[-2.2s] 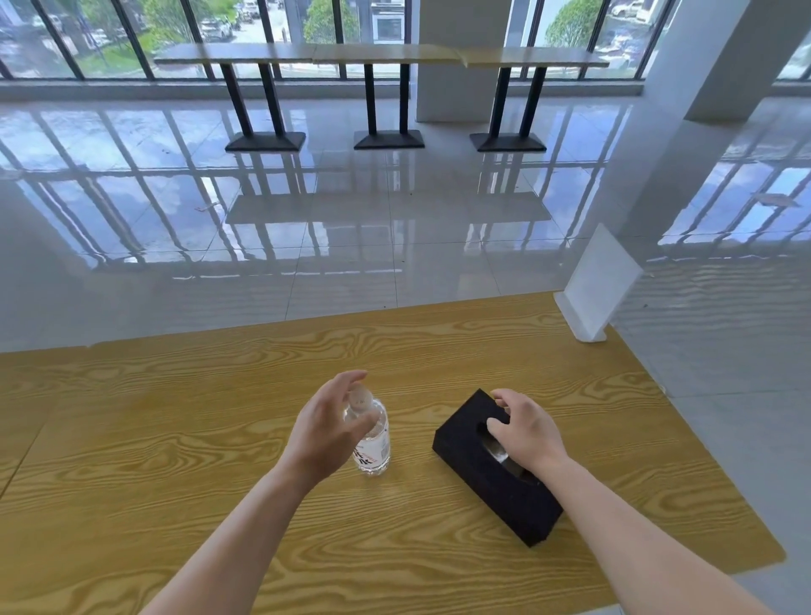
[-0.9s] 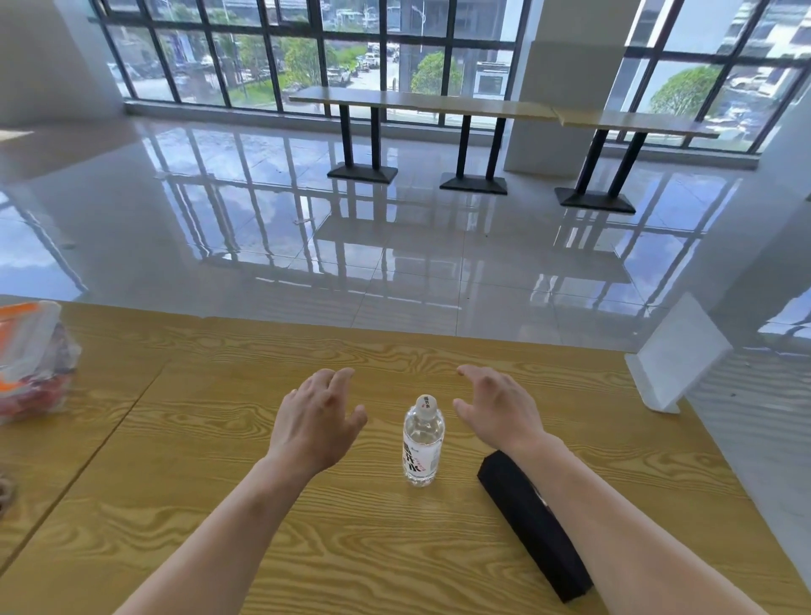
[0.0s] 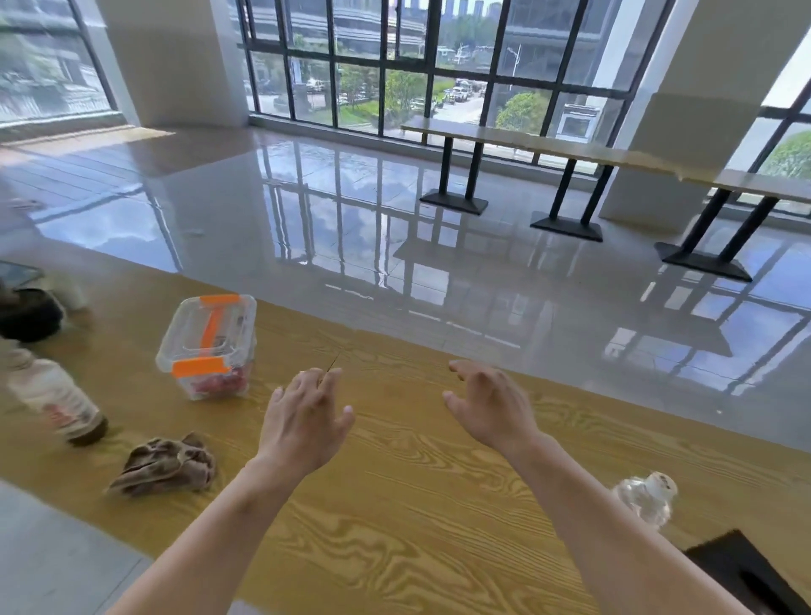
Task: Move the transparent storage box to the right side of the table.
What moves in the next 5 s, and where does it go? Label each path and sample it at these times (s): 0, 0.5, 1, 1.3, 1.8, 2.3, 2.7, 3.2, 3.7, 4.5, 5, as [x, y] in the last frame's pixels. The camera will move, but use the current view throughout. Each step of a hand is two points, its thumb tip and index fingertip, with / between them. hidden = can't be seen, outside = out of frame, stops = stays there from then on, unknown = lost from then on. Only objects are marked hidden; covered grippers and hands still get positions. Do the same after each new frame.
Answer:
transparent storage box with orange handle: [210, 345] [210, 345] [210, 345] [210, 345] [216, 344] [230, 335] [279, 337] [358, 364] [458, 439] [507, 490] [511, 496]
left hand: [348, 403]/[336, 368] [268, 376]/[254, 359] [210, 343]/[200, 328] [188, 332]/[179, 328] [190, 332]/[176, 322] [204, 327]/[191, 308] [255, 325]/[249, 306] [339, 350]/[336, 324] [439, 427]/[430, 387] [491, 485]/[476, 439] [505, 434]/[504, 409]
right hand: [444, 389]/[452, 356] [347, 353]/[350, 332] [274, 334]/[281, 324] [245, 331]/[260, 330] [232, 326]/[248, 333] [251, 319]/[259, 325] [299, 325]/[307, 334] [383, 360]/[391, 376] [499, 442]/[506, 460] [560, 499]/[555, 502] [566, 535]/[556, 544]

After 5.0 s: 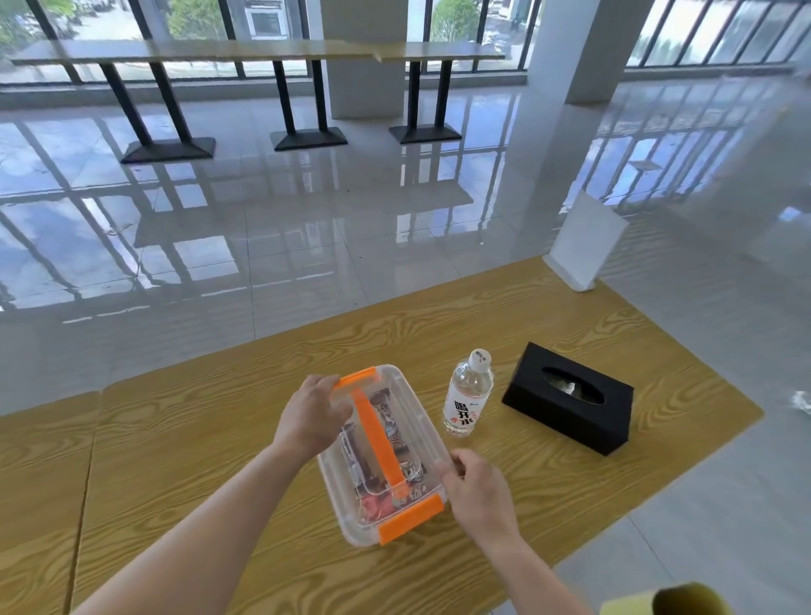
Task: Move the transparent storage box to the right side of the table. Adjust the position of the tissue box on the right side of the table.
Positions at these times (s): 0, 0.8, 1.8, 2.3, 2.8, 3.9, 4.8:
black tissue box: [569, 396] [569, 396] [569, 396] [569, 396] [569, 396] [562, 398] [550, 386]
transparent storage box with orange handle: [383, 453] [406, 444] [405, 442] [376, 419] stops
left hand: [347, 400]/[335, 373] [373, 398]/[361, 362] [374, 399]/[360, 361] [394, 408]/[384, 361] [453, 440]/[444, 393] [577, 396]/[549, 361] [550, 354]/[526, 341]
right hand: [440, 456]/[437, 469] [463, 450]/[460, 463] [462, 448]/[459, 457] [474, 438]/[485, 418] [514, 439]/[529, 411] [637, 419]/[644, 400] [606, 363]/[624, 359]

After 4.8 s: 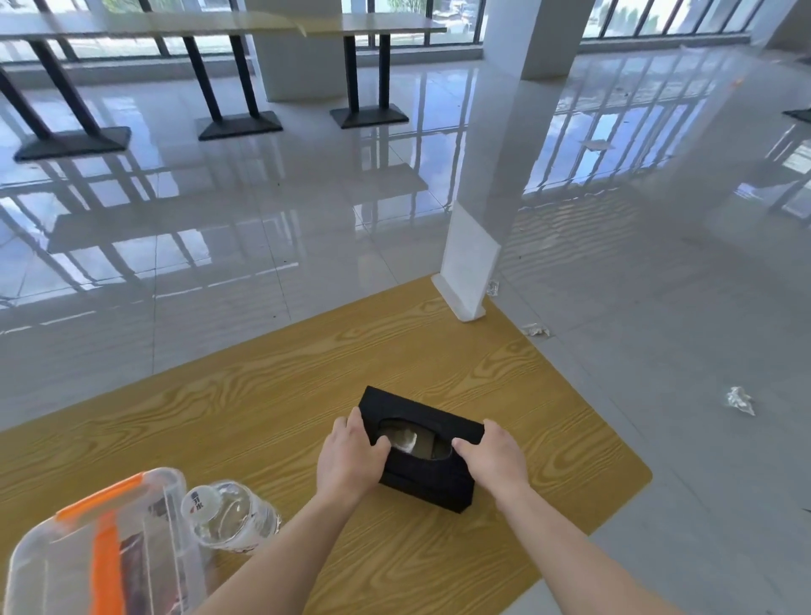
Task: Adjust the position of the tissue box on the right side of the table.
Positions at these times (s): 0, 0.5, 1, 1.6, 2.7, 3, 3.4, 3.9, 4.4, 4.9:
black tissue box: [416, 446] [417, 379] [409, 360] [409, 352] [406, 330] [403, 322] [402, 319] [402, 317] [403, 313] [404, 310]
left hand: [382, 432]/[361, 410] [385, 374]/[372, 368] [383, 360]/[361, 349] [391, 377]/[366, 348] [391, 362]/[365, 337] [388, 352]/[365, 329] [389, 348]/[361, 320] [391, 344]/[354, 320] [393, 340]/[357, 318] [391, 337]/[361, 314]
right hand: [456, 434]/[487, 421] [447, 363]/[467, 355] [438, 341]/[451, 336] [440, 385]/[440, 342] [445, 348]/[440, 321] [441, 339]/[435, 313] [439, 335]/[437, 313] [440, 327]/[436, 306] [442, 321]/[441, 305] [445, 318]/[448, 308]

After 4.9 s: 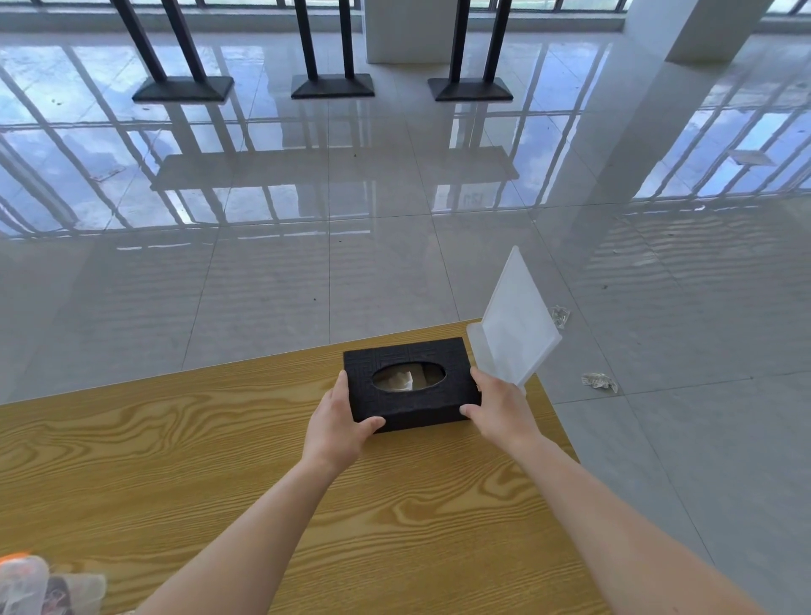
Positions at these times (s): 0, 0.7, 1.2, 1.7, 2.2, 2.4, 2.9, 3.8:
right hand: [462, 404]/[469, 391] [473, 410]/[471, 396] [471, 410]/[475, 393] [475, 397]/[474, 387] [478, 398]/[479, 382] [479, 398]/[480, 381] [504, 415]/[498, 397] [476, 394]/[478, 380]

